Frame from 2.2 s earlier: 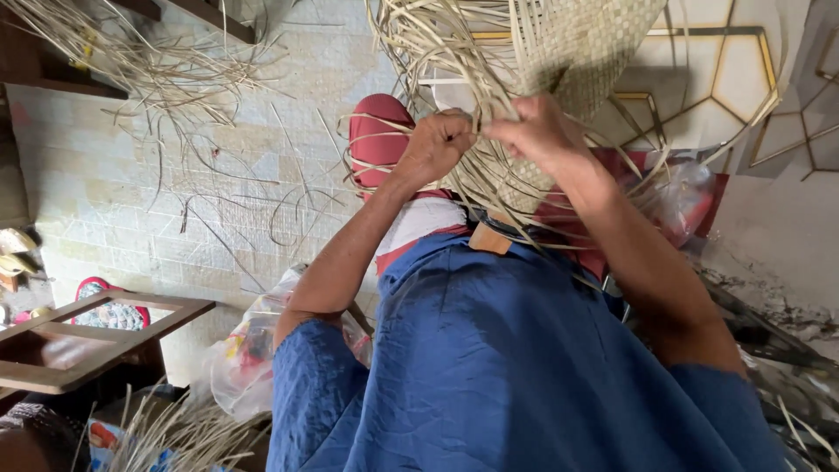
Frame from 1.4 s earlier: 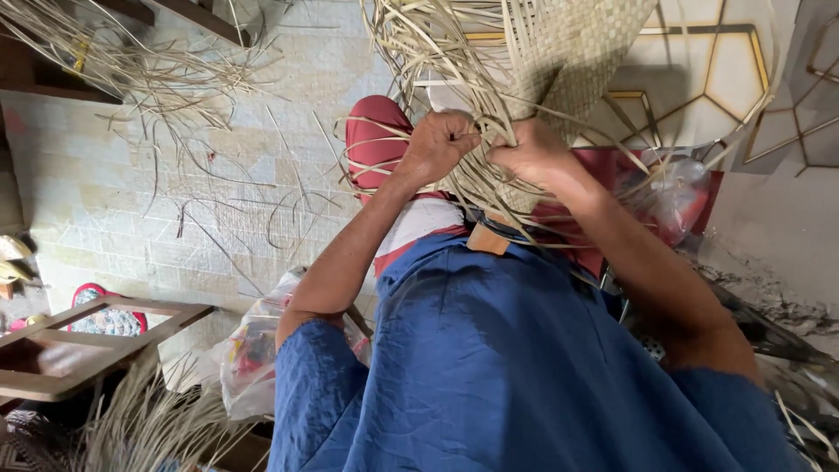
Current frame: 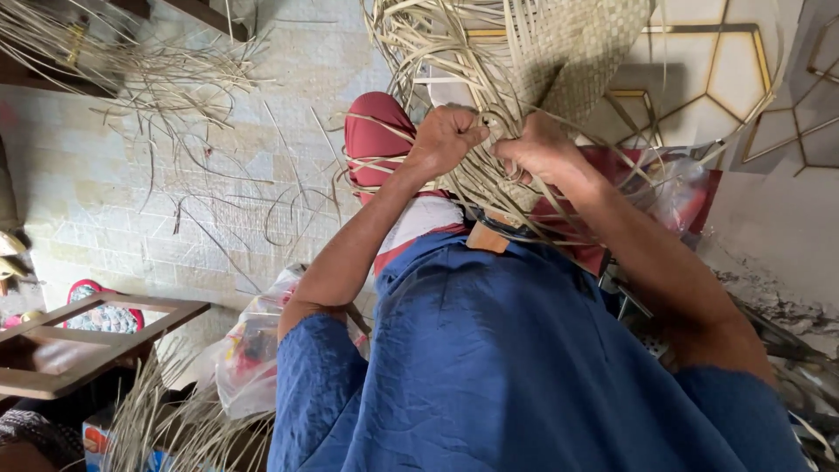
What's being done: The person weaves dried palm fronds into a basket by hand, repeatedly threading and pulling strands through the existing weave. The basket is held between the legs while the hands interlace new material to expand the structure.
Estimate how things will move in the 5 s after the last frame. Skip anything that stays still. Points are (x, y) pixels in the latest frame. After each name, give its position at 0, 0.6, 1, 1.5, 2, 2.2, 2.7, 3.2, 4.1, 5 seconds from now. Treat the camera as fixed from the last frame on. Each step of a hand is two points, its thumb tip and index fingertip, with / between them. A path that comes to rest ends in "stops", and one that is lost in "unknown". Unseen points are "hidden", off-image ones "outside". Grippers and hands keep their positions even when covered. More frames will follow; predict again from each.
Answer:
partly woven palm frond basket: (534, 79) (537, 79) (537, 79) (536, 78) (540, 78) (539, 76) (541, 73) (550, 75) (542, 76) (543, 75)
left hand: (486, 134)/(459, 143) (487, 140)/(461, 139) (484, 128)/(457, 136) (496, 127)/(476, 141) (496, 128)/(483, 136) (494, 131)/(481, 141) (494, 127)/(479, 136) outside/(403, 7) (489, 140)/(459, 130) (488, 127)/(488, 131)
right hand: (490, 149)/(503, 169) (502, 98)/(487, 89) (486, 113)/(508, 113) (493, 144)/(509, 143) (575, 102)/(626, 56) (503, 185)/(494, 162) (495, 165)/(497, 147) (494, 173)/(494, 166) (497, 133)/(489, 116) (497, 129)/(494, 123)

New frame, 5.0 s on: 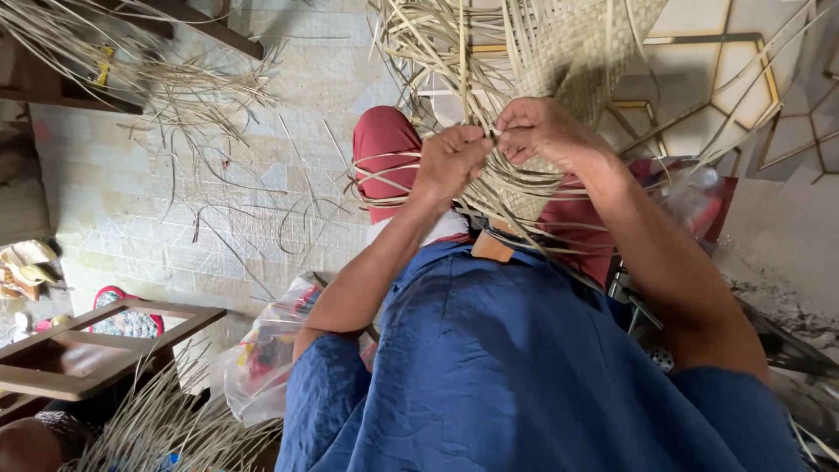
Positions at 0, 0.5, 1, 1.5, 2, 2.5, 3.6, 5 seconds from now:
partly woven palm frond basket: (540, 87) (539, 85) (541, 85) (538, 87) (535, 89) (519, 90) (525, 92) (540, 86)
left hand: (489, 137)/(489, 142) (240, 117)/(222, 90) (481, 134)/(474, 137) (454, 149)/(450, 152) (318, 199)/(325, 199) (422, 184)/(423, 182) (447, 231)/(426, 185) (464, 144)/(473, 146)
right hand: (498, 139)/(496, 133) (491, 138)/(490, 138) (516, 115)/(517, 109) (517, 114)/(512, 114) (516, 115)/(511, 113) (435, 168)/(416, 159) (474, 111)/(453, 71) (488, 130)/(508, 148)

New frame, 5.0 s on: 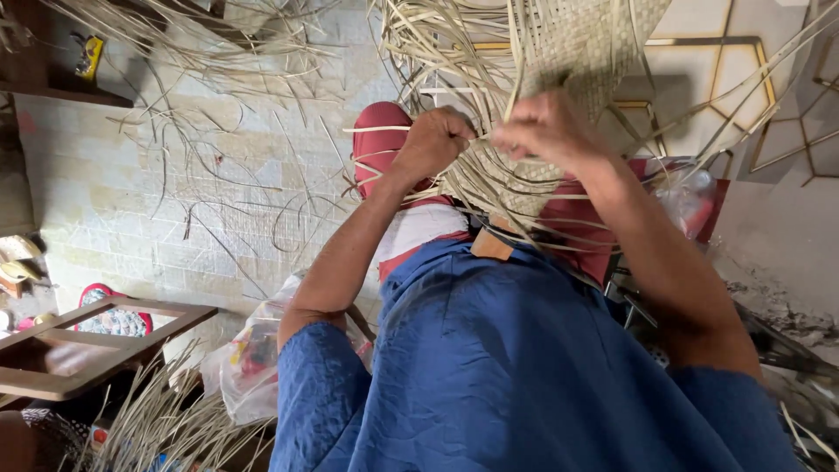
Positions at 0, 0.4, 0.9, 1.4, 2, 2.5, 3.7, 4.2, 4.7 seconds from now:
left hand: (464, 143)/(474, 144) (480, 140)/(479, 142) (481, 145)/(477, 144) (473, 140)/(471, 150) (487, 135)/(472, 146) (488, 142)/(475, 147) (497, 131)/(479, 143) (497, 138)/(473, 142) (497, 130)/(472, 140)
right hand: (491, 129)/(511, 147) (494, 151)/(489, 155) (498, 133)/(483, 125) (487, 134)/(489, 135) (495, 154)/(504, 175) (508, 121)/(502, 119) (507, 146)/(528, 149) (511, 107)/(518, 108) (500, 108)/(503, 110)

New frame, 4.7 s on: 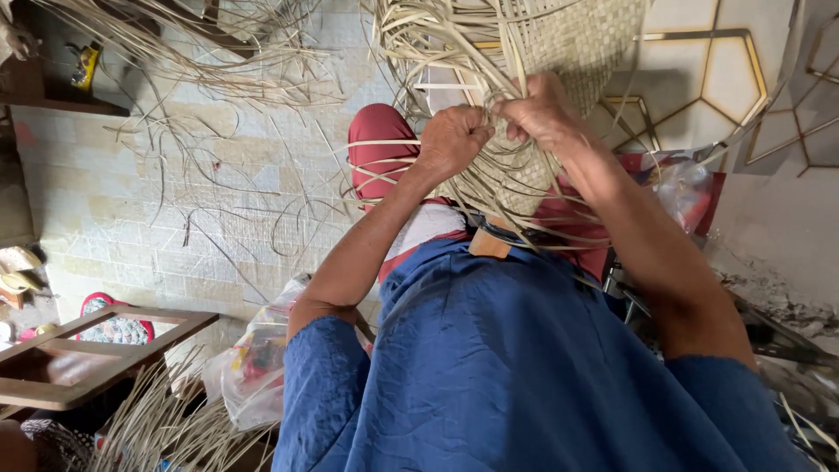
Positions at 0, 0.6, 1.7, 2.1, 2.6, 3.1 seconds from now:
left hand: (491, 129)/(467, 139) (499, 127)/(477, 143) (465, 66)/(472, 70) outside (501, 140)/(473, 134) (492, 132)/(459, 113)
right hand: (493, 107)/(497, 109) (628, 44)/(646, 47) (503, 181)/(503, 167) (510, 170)/(510, 163) (502, 146)/(494, 119) (502, 137)/(506, 122)

